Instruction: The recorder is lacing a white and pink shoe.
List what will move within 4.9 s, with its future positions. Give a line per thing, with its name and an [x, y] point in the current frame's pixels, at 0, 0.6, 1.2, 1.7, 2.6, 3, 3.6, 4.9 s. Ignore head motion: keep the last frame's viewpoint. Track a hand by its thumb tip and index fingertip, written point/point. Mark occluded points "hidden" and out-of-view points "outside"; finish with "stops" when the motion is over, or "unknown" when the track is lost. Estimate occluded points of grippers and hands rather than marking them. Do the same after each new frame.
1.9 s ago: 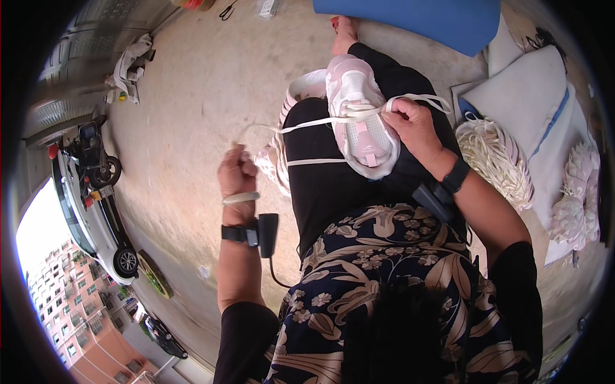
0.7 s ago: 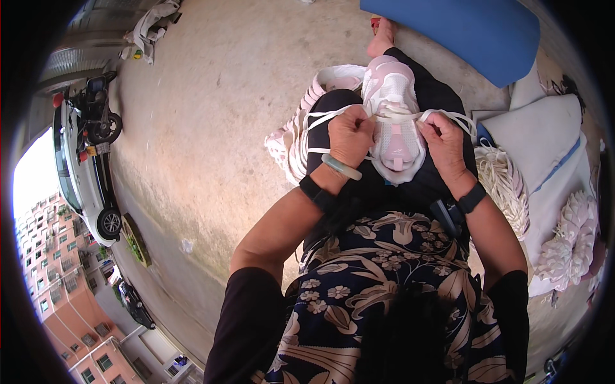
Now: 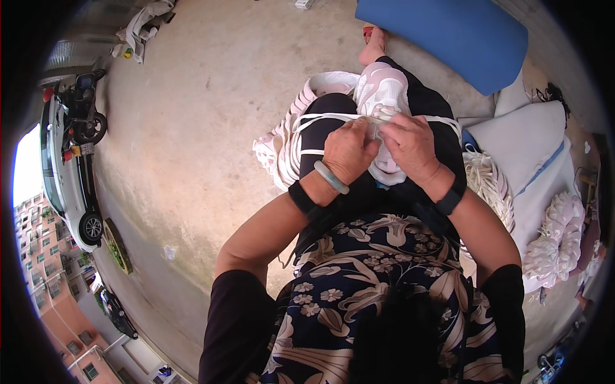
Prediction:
left hand: [376, 142]/[367, 124] [366, 136]/[366, 129] [365, 135]/[367, 126] [432, 162]/[433, 160] [378, 143]/[384, 134] [374, 138]/[371, 130] [375, 139]/[376, 132] [372, 134]/[375, 127]
right hand: [389, 136]/[384, 130] [376, 131]/[376, 122] [406, 137]/[406, 137] [451, 173]/[455, 171] [401, 145]/[413, 133] [405, 141]/[415, 133] [400, 141]/[412, 133] [399, 136]/[404, 129]

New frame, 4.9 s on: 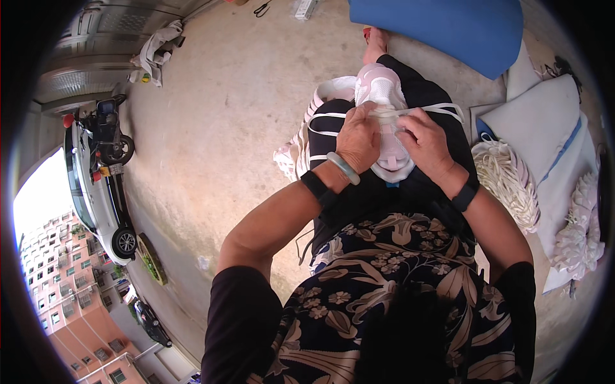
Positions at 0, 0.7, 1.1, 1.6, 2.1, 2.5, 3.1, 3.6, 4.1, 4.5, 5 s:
white shoelace: [386, 115] [384, 116] [385, 116] [385, 115] [386, 116] [386, 116] [387, 120] [386, 119] [394, 114] [398, 112] [383, 122]
left hand: [375, 134]/[377, 128] [355, 129]/[354, 124] [345, 123]/[355, 100] [308, 107]/[312, 96] [299, 92]/[320, 96] [364, 107]/[369, 113] [376, 137]/[367, 128] [373, 134]/[369, 125] [396, 132]/[395, 128] [399, 130]/[399, 128] [245, 185]/[244, 190]
right hand: [400, 134]/[403, 125] [454, 127]/[457, 127] [448, 139]/[441, 127] [421, 136]/[415, 127] [477, 142]/[475, 138] [554, 182]/[554, 178] [422, 144]/[424, 131] [420, 148]/[423, 135] [411, 140]/[411, 126] [411, 139]/[408, 116] [410, 141]/[407, 119]

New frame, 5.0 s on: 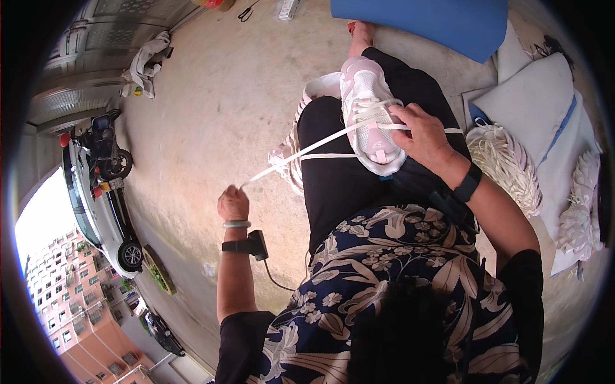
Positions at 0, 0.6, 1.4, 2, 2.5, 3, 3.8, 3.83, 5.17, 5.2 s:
white shoelace: [370, 115] [373, 114] [372, 115] [372, 116] [363, 124] [368, 129] [382, 126] [382, 126] [403, 116] [404, 116]
left hand: [240, 189]/[239, 194] [342, 129]/[339, 121] [323, 154]/[321, 157] [322, 142]/[316, 149] [332, 150]/[326, 156] [353, 150]/[353, 153] [350, 146]/[351, 147] [350, 147]/[350, 148] [390, 131]/[389, 126] [393, 130]/[392, 124]
right hand: [398, 132]/[393, 110] [393, 103]/[395, 106] [386, 105]/[389, 111] [405, 113]/[402, 112] [375, 118]/[370, 109] [389, 112]/[377, 113] [497, 82]/[477, 70] [502, 81]/[482, 69] [580, 106]/[574, 92] [580, 106]/[574, 93]

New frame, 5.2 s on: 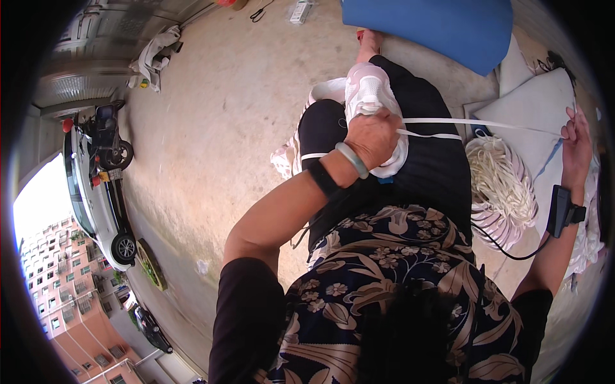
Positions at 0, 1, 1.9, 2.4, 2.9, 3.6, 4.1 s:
white shoelace: [406, 121] [393, 106] [386, 108] [428, 99] [379, 115] stops
left hand: [395, 133]/[394, 128] [389, 70]/[390, 86] unknown
right hand: [578, 116]/[572, 103] [401, 122]/[399, 122] [391, 122]/[391, 122] [382, 119]/[382, 106] [387, 127]/[386, 126] [386, 126]/[389, 126] [380, 127]/[383, 126]

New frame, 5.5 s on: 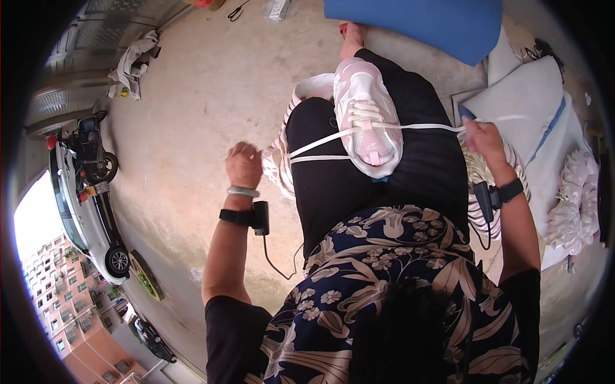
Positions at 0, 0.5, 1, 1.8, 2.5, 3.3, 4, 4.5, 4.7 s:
left hand: [258, 152]/[255, 150] [343, 142]/[347, 127] [317, 137]/[321, 135] [170, 146]/[169, 144] [290, 148]/[290, 158] [350, 136]/[351, 144] [329, 126]/[334, 131] [344, 137]/[348, 137] [345, 140]/[347, 143]
right hand: [466, 117]/[467, 130] [409, 130]/[405, 125] [429, 137]/[431, 131] [546, 166]/[549, 154] [476, 126]/[475, 130] [400, 120]/[396, 118] [393, 129]/[393, 126] [396, 126]/[400, 121] [396, 125]/[403, 122]

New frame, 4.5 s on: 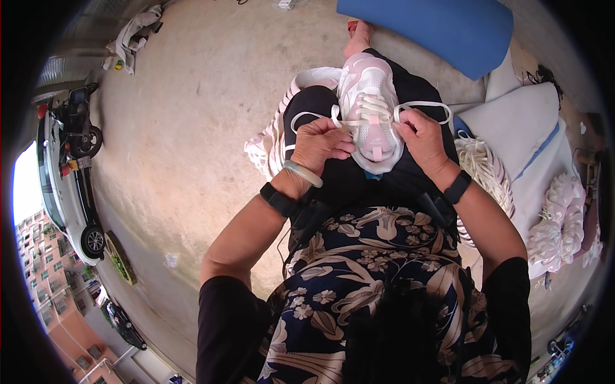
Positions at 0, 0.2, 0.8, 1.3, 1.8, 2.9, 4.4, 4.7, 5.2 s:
white and pink shoe: [370, 114] [370, 114] [368, 113] [368, 114] [370, 111] [347, 105] stops
white shoelace: [372, 110] [372, 111] [367, 103] [367, 105] [371, 101] [354, 95] stops
left hand: [345, 129]/[349, 130] [345, 132]/[347, 136] [349, 117]/[351, 121] [349, 114]/[351, 123] [353, 115]/[354, 120] [333, 127]/[322, 121] stops
right hand: [397, 125]/[402, 121] [397, 124]/[404, 122] [382, 134]/[370, 117] [379, 138]/[370, 116] [380, 134]/[372, 113] [351, 129]/[348, 115] [337, 120]/[339, 117] [340, 118]/[342, 111] [339, 119]/[340, 117]

